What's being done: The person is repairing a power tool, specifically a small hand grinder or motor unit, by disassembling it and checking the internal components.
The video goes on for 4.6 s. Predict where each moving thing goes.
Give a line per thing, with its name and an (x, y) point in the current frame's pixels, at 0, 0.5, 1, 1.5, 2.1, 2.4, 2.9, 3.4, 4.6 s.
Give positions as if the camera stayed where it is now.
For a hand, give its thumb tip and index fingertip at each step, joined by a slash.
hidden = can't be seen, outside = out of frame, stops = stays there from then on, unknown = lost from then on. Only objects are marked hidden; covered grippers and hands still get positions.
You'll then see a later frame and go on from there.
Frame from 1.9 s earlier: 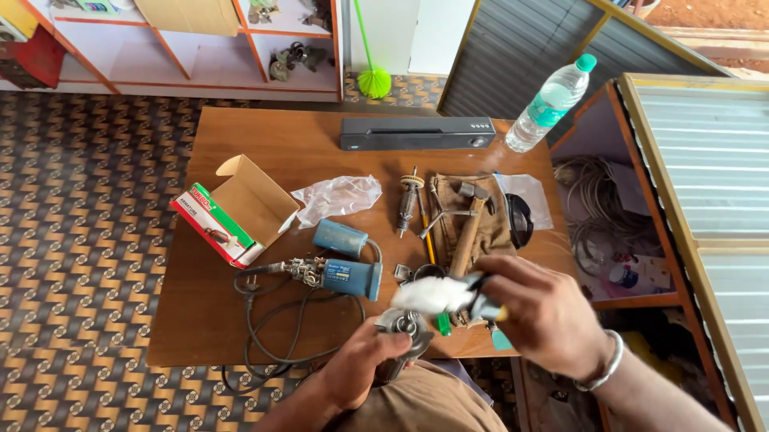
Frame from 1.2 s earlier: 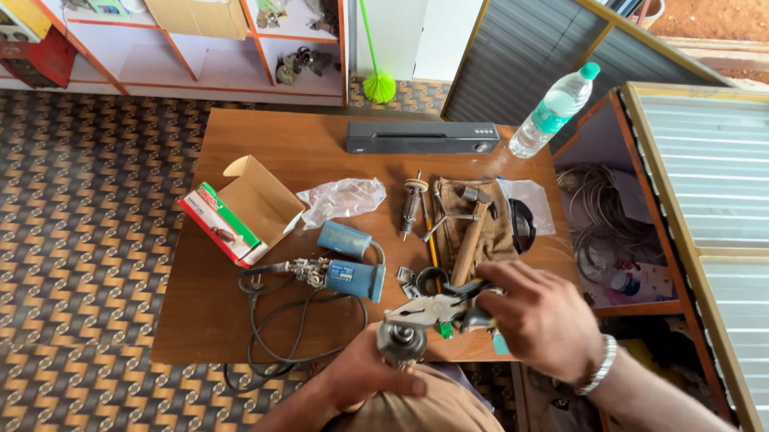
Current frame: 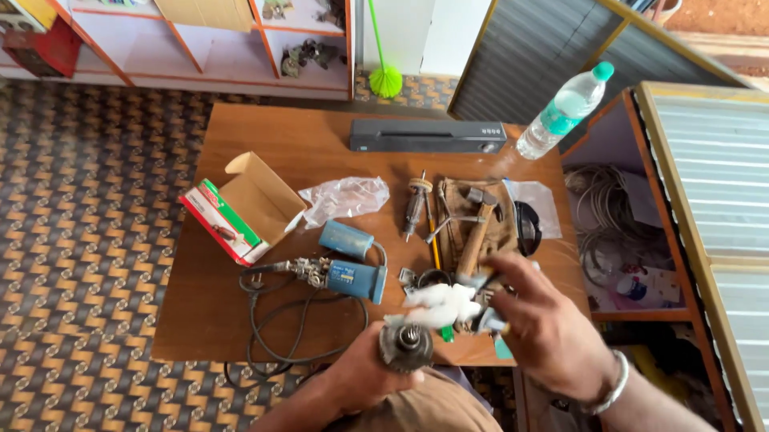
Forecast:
yellow and black handled pliers: (469, 305) (467, 322) (508, 301) (522, 313) (474, 359) (464, 370) (526, 303) (473, 345) (460, 363)
armature with metal bearing plate: (406, 346) (408, 350) (409, 358) (411, 364) (413, 379) (415, 387) (385, 350) (382, 354) (389, 360)
left hand: (421, 384)/(426, 359) (421, 386)/(418, 350) (422, 397)/(423, 361) (420, 408)/(424, 370) (424, 419)/(428, 386) (427, 423)/(437, 391) (356, 298)/(404, 333) (365, 305)/(395, 336) (380, 322)/(399, 347)
right hand: (499, 318)/(489, 314) (505, 327)/(490, 318) (518, 333)/(495, 323) (529, 339)/(508, 325) (523, 365)/(483, 342) (505, 367)/(483, 361) (515, 360)/(517, 341) (485, 383)/(486, 331) (499, 396)/(480, 330)

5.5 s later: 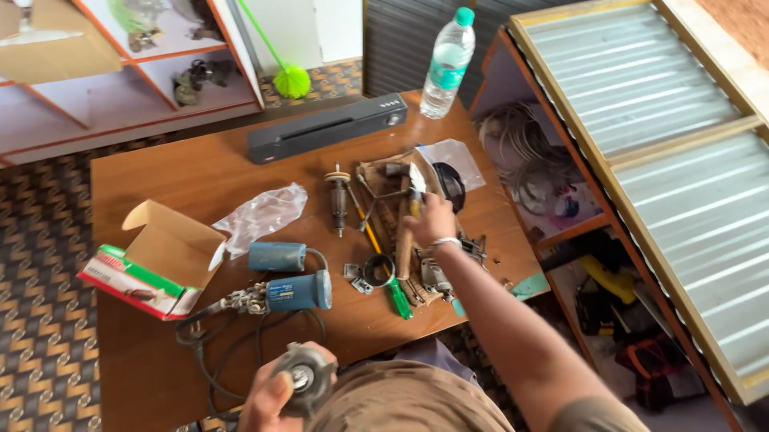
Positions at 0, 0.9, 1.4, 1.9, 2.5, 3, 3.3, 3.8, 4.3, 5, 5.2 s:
yellow and black handled pliers: (416, 196) (407, 214) stops
armature with metal bearing plate: (300, 379) (348, 377) (397, 382) (392, 359) (309, 368) (284, 371) (281, 371) (276, 369) (281, 370) (288, 380) (293, 366)
left hand: (271, 375)/(320, 368) (333, 370)/(338, 359) (388, 371)/(391, 367) (405, 390)/(407, 363) (303, 389)/(307, 365) (274, 390)/(275, 361) (269, 386)/(271, 354) (266, 382)/(273, 350) (269, 381)/(278, 348) (274, 391)/(289, 352) (284, 378)/(294, 342)
right hand: (406, 219)/(427, 197) (494, 269)/(494, 262) (561, 306)/(556, 300) (423, 328)/(410, 315) (326, 362)/(324, 347) (308, 364)/(320, 356) (304, 349)/(329, 368) (304, 343)/(328, 356) (318, 351)/(334, 376) (324, 379)/(334, 383) (326, 362)/(336, 366)

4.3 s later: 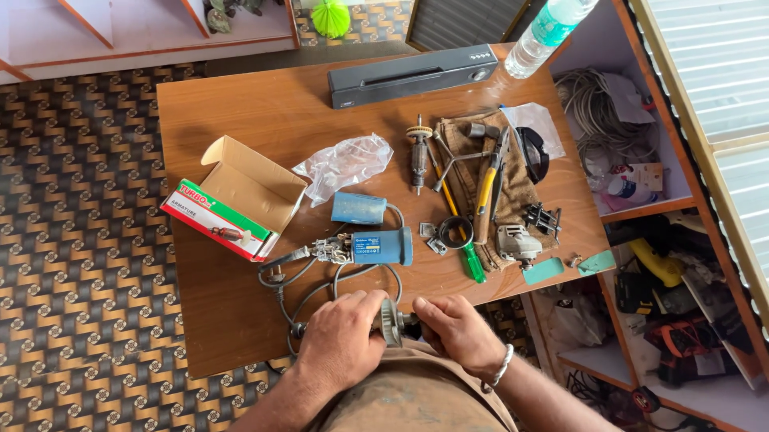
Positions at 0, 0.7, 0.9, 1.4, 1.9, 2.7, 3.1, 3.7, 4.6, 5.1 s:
armature with metal bearing plate: (388, 323) (399, 332) (405, 319) (438, 325) (485, 319) (511, 307) (470, 306) (435, 329) (434, 296) (474, 280)
three-way socket wrench: (454, 158) (454, 158) (454, 158) (454, 158) (454, 158) (454, 158) (454, 158) (454, 158) (505, 160) (575, 283)
left hand: (377, 333)/(383, 302) (386, 343)/(396, 306) (398, 331)/(402, 297) (430, 337)/(426, 326) (479, 333)/(467, 316) (501, 320)/(500, 285) (475, 318)/(461, 289) (444, 337)/(421, 311) (456, 308)/(443, 288) (477, 291)/(465, 280)
right hand: (417, 307)/(431, 332) (429, 333)/(437, 337) (437, 317)/(443, 322) (486, 332)/(476, 309) (527, 320)/(529, 304) (522, 299)/(529, 311) (494, 209)/(501, 202) (481, 198)/(481, 191) (504, 189)/(501, 175) (562, 294)/(539, 240)

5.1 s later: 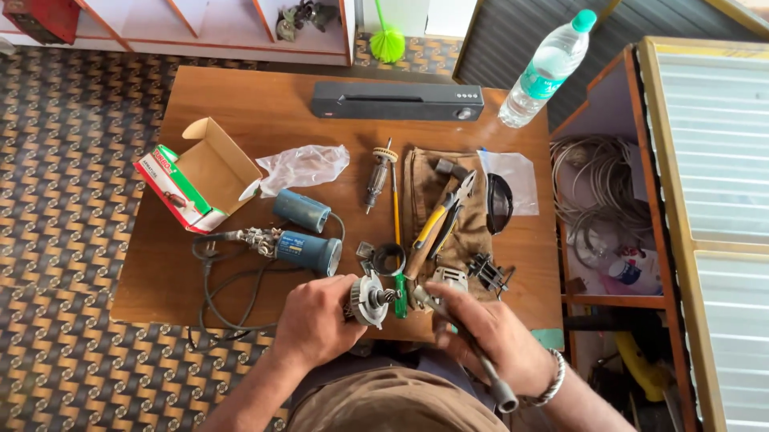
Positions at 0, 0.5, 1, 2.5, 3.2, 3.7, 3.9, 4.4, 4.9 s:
armature with metal bearing plate: (368, 300) (361, 336) (368, 329) (368, 341) (357, 341) (355, 341) (345, 379) (348, 377) (349, 362)
three-way socket wrench: (466, 336) (471, 372) (465, 346) (467, 355) (450, 339) (441, 345) (422, 370) (426, 381) (418, 369)
left hand: (367, 313)/(358, 298) (351, 345)/(347, 328) (351, 318)/(346, 321) (346, 342)/(347, 327) (336, 368)/(344, 342) (335, 329)/(334, 325) (308, 409)/(335, 397) (332, 407)/(341, 386) (333, 374)/(335, 359)
right hand: (439, 340)/(432, 277) (446, 366)/(414, 328) (441, 349)/(425, 343) (434, 346)/(415, 346) (422, 334)/(408, 344) (420, 339)/(403, 345) (419, 378)/(396, 362) (410, 387)/(390, 373) (403, 356)/(410, 359)

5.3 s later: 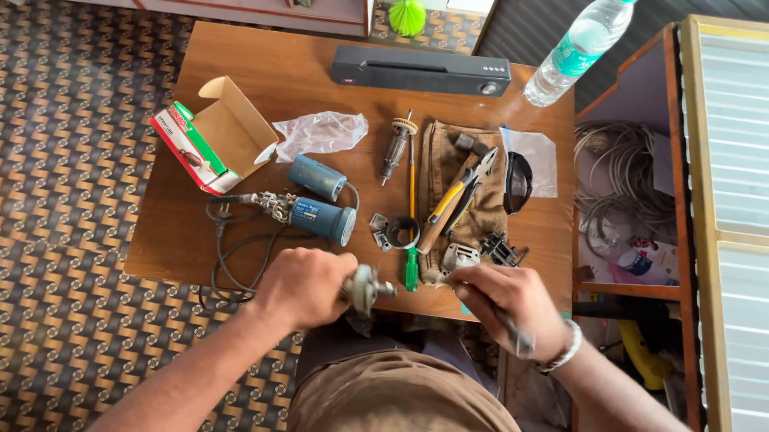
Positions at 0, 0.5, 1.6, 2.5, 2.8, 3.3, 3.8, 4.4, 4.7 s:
armature with metal bearing plate: (363, 290) (375, 311) (362, 342) (304, 304) (336, 269) (500, 277) (581, 245) (555, 191) (562, 200)
three-way socket wrench: (495, 312) (483, 349) (471, 382) (435, 162) (450, 158) stops
blue grinder motor housing with cord: (316, 217) (316, 217) (316, 217) (316, 217) (316, 217) (316, 217) (316, 217) (316, 217) (353, 216)
left hand: (347, 293)/(344, 279) (360, 325)/(358, 304) (336, 368)/(353, 349) (315, 329)/(315, 300) (333, 298)/(335, 268) (297, 250)/(301, 224) (327, 315)/(339, 292) (376, 289)/(379, 264) (376, 237)/(373, 205)
right hand: (456, 298)/(449, 294) (460, 343)/(436, 315) (435, 366)/(430, 348) (421, 169)/(428, 162) (335, 296)/(342, 244) (515, 298)/(530, 289) (593, 252)/(604, 258) (551, 198)/(575, 199) (547, 212)/(576, 207)

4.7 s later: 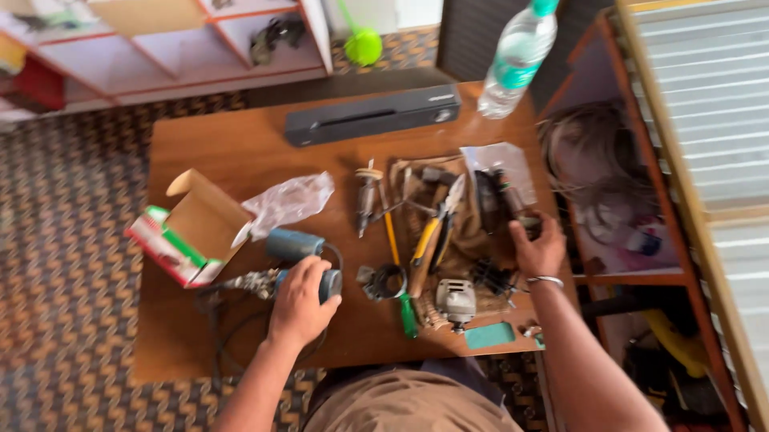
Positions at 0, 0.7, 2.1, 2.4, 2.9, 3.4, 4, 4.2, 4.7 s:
blue grinder motor housing with cord: (306, 284) (302, 287) (287, 292) (280, 314) (277, 339) (279, 339) (264, 347) (283, 340) (254, 325)
blue plastic rear cover: (294, 245) (294, 245) (276, 226) (254, 217) (279, 234) (269, 247) (273, 255) (291, 254) (315, 263)
open red and green cardboard box: (190, 230) (190, 230) (190, 230) (190, 230) (190, 230) (190, 230) (137, 193) stops
crumpled clear plastic bag: (290, 202) (290, 202) (290, 202) (253, 178) (264, 181) stops
left hand: (337, 297)/(327, 266) (323, 308)/(316, 271) (245, 385)/(257, 366) (217, 349)/(221, 326) (226, 345)/(220, 317) (212, 329)/(208, 299) (189, 268)/(194, 265) (203, 286)/(216, 272) (263, 308)/(280, 283)
right hand: (510, 223)/(538, 211) (531, 223)/(552, 212) (283, 320)/(309, 283) (289, 329)/(294, 297) (303, 355)/(279, 307) (310, 352)/(275, 311) (269, 379)/(275, 320) (269, 368)/(289, 316) (253, 341)/(270, 315)

